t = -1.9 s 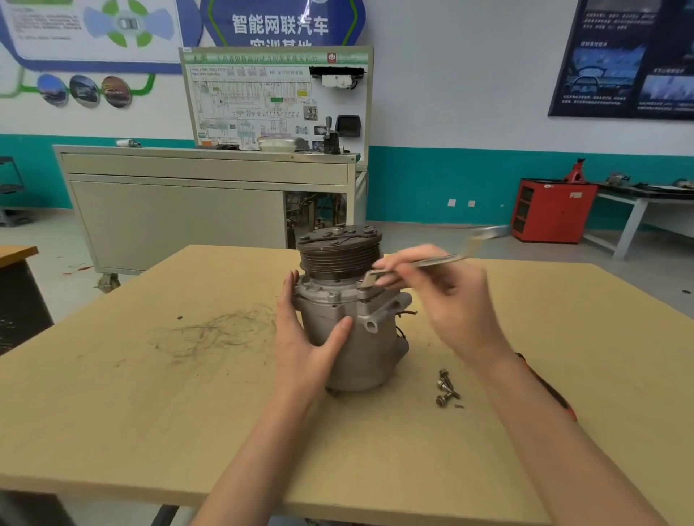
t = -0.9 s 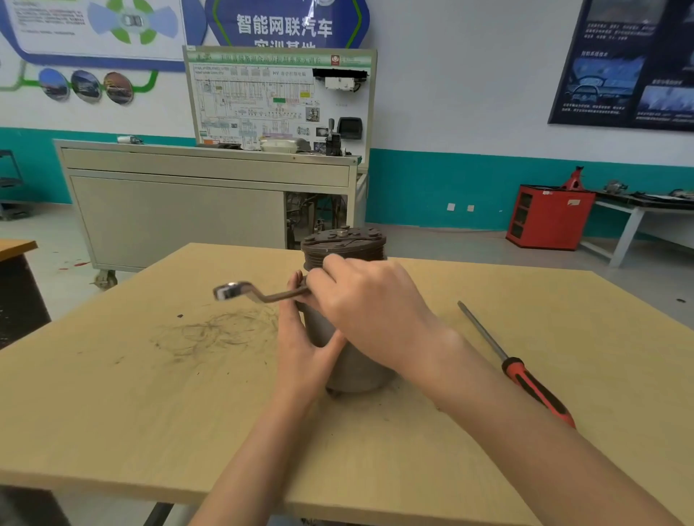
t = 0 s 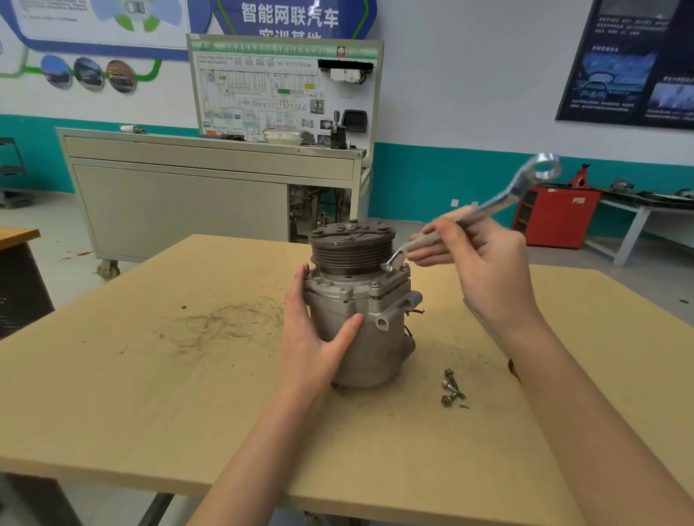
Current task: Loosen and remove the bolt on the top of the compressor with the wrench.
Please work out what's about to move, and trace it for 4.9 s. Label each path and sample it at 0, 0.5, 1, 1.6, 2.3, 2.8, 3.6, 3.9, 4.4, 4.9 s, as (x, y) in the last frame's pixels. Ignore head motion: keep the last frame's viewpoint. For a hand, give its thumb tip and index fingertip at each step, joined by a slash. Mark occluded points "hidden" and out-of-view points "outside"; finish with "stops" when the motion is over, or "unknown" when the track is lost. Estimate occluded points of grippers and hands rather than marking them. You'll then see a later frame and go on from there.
silver offset ring wrench: (466, 219) (313, 290) (429, 249) (363, 228) (433, 241) (369, 226) (306, 307) (448, 249) (425, 226) (415, 222)
left hand: (360, 312)/(303, 260) (359, 315)/(315, 278) (358, 310)/(303, 262) (359, 309)/(303, 262) (358, 311)/(305, 262) (358, 311)/(304, 261) (355, 308)/(312, 269) (358, 310)/(302, 263) stops
right hand: (433, 220)/(419, 232) (339, 283)/(345, 277) (424, 245)/(410, 251) (350, 244)/(367, 243) (419, 239)/(412, 246) (355, 244)/(373, 244) (342, 284)/(341, 287) (431, 241)/(417, 251) (393, 236)/(398, 247) (380, 235)/(384, 235)

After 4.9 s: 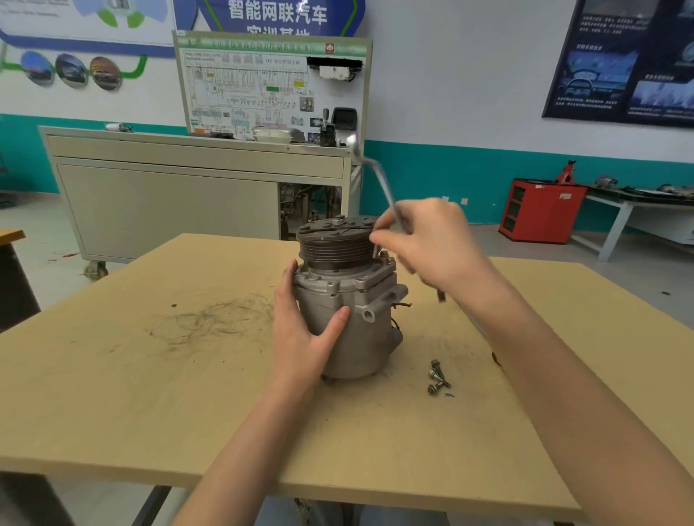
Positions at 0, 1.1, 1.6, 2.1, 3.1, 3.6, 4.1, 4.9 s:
silver offset ring wrench: (398, 217) (481, 287) (420, 225) (317, 260) (397, 196) (313, 262) (419, 251) (314, 250)
left hand: (346, 303)/(292, 257) (352, 297)/(280, 228) (341, 296)/(288, 240) (331, 289)/(285, 253) (334, 293)/(285, 247) (333, 290)/(290, 250) stops
right hand: (365, 229)/(369, 229) (465, 277)/(466, 300) (392, 233)/(384, 232) (329, 262)/(343, 259) (373, 210)/(375, 219) (333, 267)/(341, 264) (414, 247)/(406, 244) (320, 255)/(339, 249)

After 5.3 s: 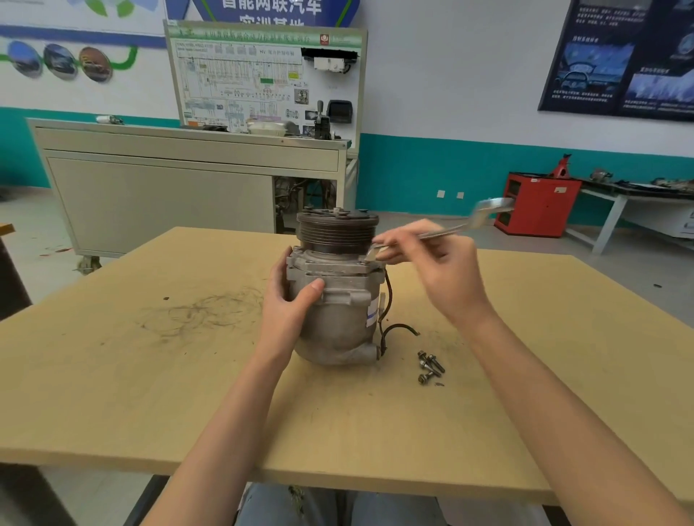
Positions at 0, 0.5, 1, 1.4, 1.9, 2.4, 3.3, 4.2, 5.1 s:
silver offset ring wrench: (436, 233) (430, 212) (328, 208) (305, 236) (425, 244) (430, 181) (441, 250) (350, 197) (428, 250)
left hand: (324, 282)/(297, 245) (317, 280)/(298, 248) (312, 278)/(292, 248) stops
right hand: (394, 230)/(378, 241) (404, 211)/(391, 225) (315, 220)/(337, 217) (306, 238)/(335, 246) (415, 234)/(399, 242) (399, 182)/(394, 204) (416, 233)/(394, 248) (325, 206)/(341, 211) (418, 243)/(405, 245)

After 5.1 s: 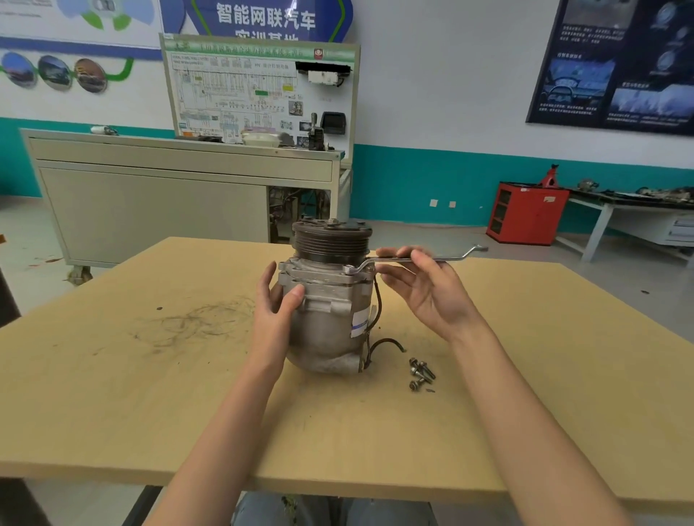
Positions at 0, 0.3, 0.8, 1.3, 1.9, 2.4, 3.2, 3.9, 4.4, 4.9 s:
silver offset ring wrench: (416, 259) (411, 235) (300, 228) (421, 255) (390, 199) (273, 272) (418, 184) (298, 250) (395, 251) (342, 192)
right hand: (406, 252)/(393, 255) (406, 219)/(387, 234) (293, 238)/(321, 236) (407, 245)/(390, 253) (362, 206)/(363, 225) (308, 266)/(310, 274) (392, 184)/(388, 204) (310, 257)/(322, 256) (391, 243)/(382, 247) (318, 203)/(336, 206)

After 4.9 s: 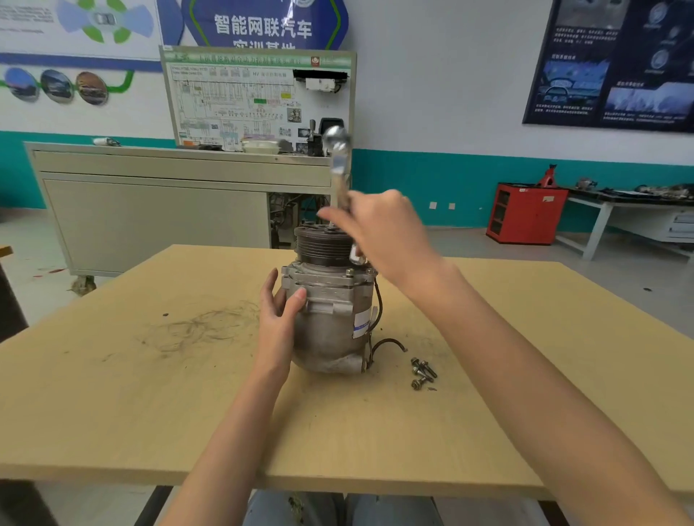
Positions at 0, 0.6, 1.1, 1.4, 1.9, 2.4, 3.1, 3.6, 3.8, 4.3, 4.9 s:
silver offset ring wrench: (342, 197) (273, 254) (399, 255) (426, 214) (326, 219) (287, 240) (419, 257) (408, 195) (334, 204) (275, 262) (398, 246)
right hand: (319, 208)/(336, 211) (305, 254)/(311, 267) (393, 246)/(384, 250) (410, 215)/(397, 221) (317, 225)/(323, 216) (291, 244)/(304, 235) (401, 253)/(386, 255) (382, 205)/(379, 221) (321, 219)/(337, 221) (303, 268)/(306, 269) (395, 240)/(387, 242)

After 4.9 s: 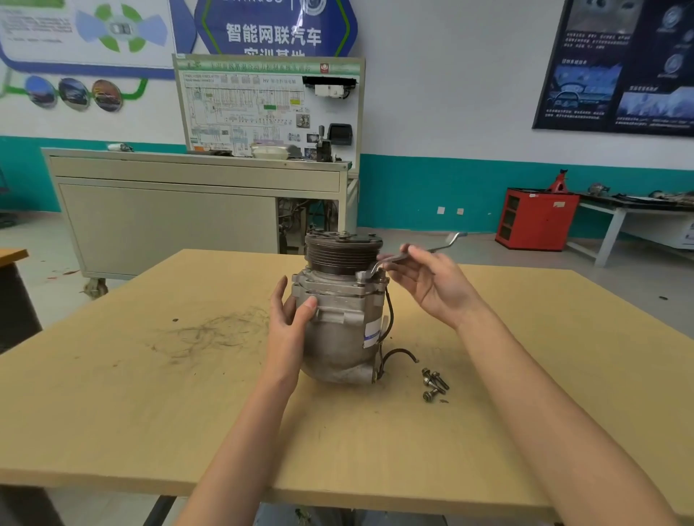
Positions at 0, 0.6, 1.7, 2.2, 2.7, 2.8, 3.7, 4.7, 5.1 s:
silver offset ring wrench: (410, 255) (327, 226) (426, 204) (322, 238) (435, 269) (431, 266) (312, 252) (403, 198) (301, 262)
right hand: (407, 248)/(399, 250) (319, 237)/(329, 228) (403, 208)/(397, 223) (322, 250)/(337, 242) (400, 258)/(382, 265) (413, 259)/(395, 262) (321, 262)/(341, 259) (377, 212)/(377, 220) (313, 263)/(329, 260)

